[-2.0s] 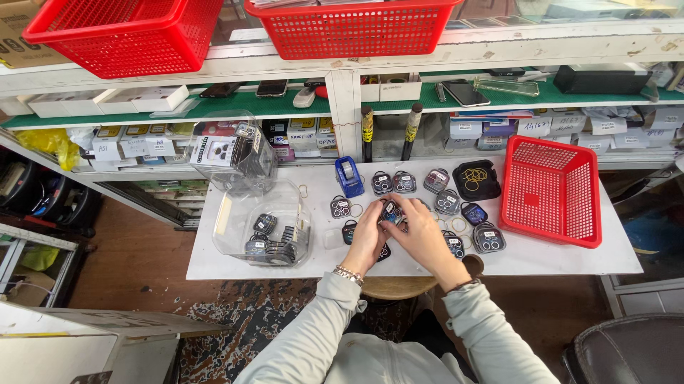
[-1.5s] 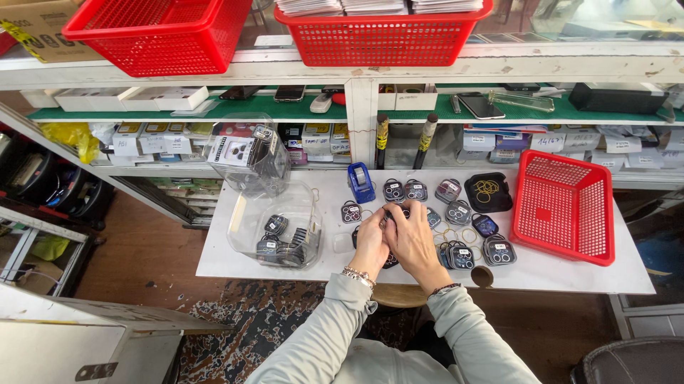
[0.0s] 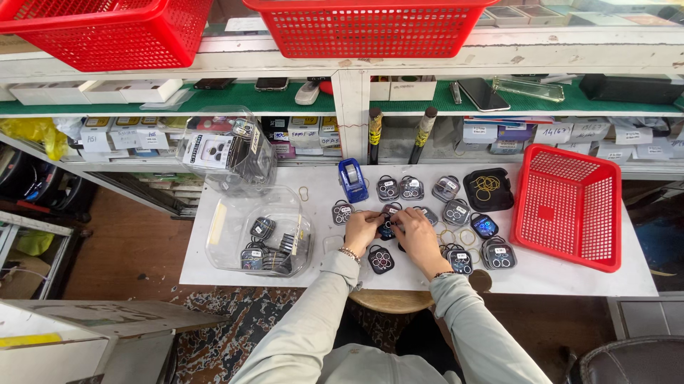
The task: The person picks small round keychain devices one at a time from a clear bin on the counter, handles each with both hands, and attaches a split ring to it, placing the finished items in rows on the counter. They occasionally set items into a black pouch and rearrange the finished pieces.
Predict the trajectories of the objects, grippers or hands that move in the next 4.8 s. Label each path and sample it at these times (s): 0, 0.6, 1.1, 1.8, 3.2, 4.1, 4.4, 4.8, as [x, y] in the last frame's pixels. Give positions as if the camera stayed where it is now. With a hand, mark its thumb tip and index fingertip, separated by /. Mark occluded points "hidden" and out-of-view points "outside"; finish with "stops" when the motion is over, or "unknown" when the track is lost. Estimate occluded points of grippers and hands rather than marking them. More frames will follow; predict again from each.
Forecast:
left hand: [387, 212]/[388, 211] [381, 214]/[376, 210] [371, 253]/[369, 241] [384, 230]/[386, 216] [343, 226]/[344, 220] [366, 243]/[364, 246] [371, 250]/[368, 250] [373, 248]/[375, 246]
right hand: [392, 226]/[392, 217] [398, 224]/[397, 220] [381, 256]/[381, 251] [394, 231]/[395, 220] [381, 236]/[382, 229] [382, 253]/[386, 243] [392, 250]/[396, 242] [374, 266]/[394, 244]

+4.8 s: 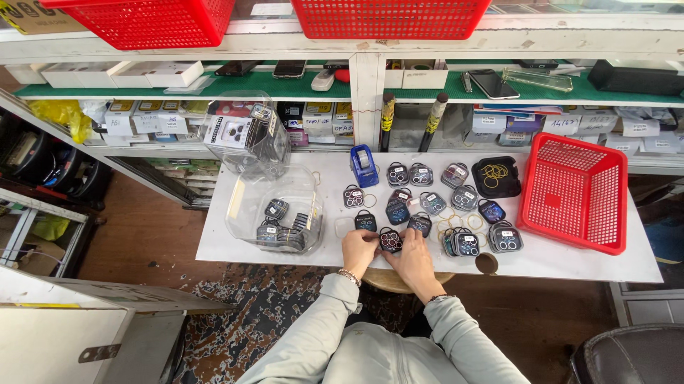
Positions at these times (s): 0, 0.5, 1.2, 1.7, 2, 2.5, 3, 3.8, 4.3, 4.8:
black case with silver lens rings: [390, 241] [391, 238] [387, 217] [392, 210] [396, 211] [400, 214] [399, 215] [399, 211] [395, 217] [396, 222]
clear plastic lid with white label: hidden hidden [369, 231] [371, 223] [374, 223] [378, 227] [378, 228] [378, 228] [396, 215] [398, 220]
left hand: [380, 235]/[382, 233] [372, 245]/[369, 237] [368, 214]/[384, 205] [369, 205]/[391, 197] [373, 205]/[394, 198] [377, 208]/[397, 203] [376, 208]/[395, 204] [377, 211]/[397, 196] [389, 217]/[398, 204] [393, 213]/[397, 212]
right hand: [382, 252]/[402, 232] [386, 249]/[401, 229] [386, 231]/[399, 207] [409, 223]/[403, 209] [403, 223]/[402, 210] [403, 222]/[410, 213] [401, 228]/[404, 216] [382, 245]/[389, 232] [410, 217]/[412, 211] [411, 220]/[406, 218]

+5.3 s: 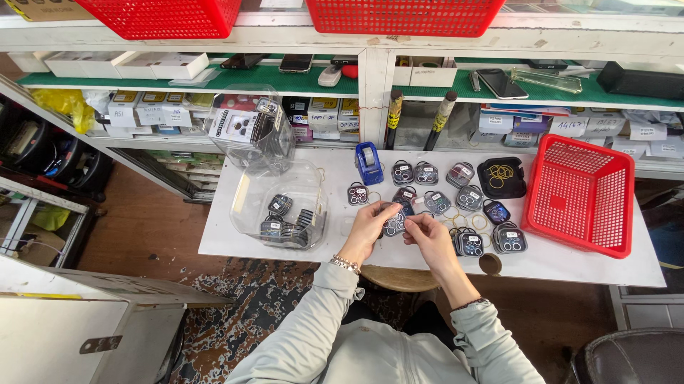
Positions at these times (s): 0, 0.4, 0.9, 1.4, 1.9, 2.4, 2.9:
black case with silver lens rings: [394, 222] [392, 207] [393, 210] [389, 210] [372, 198] [355, 192] [361, 196]
clear plastic lid with white label: [394, 220] [392, 205] [394, 208] [389, 208] [372, 196] [355, 191] [361, 195]
left hand: [397, 204]/[400, 209] [389, 211]/[397, 207] [386, 198]/[395, 209] [381, 200]/[393, 207] [365, 190]/[375, 194] [359, 184]/[360, 183] [367, 186]/[368, 185]
right hand: [408, 220]/[403, 220] [403, 217]/[408, 207] [402, 208]/[407, 206] [396, 218]/[403, 208] [404, 214]/[408, 211] [391, 242]/[397, 233] [374, 165]/[376, 163]

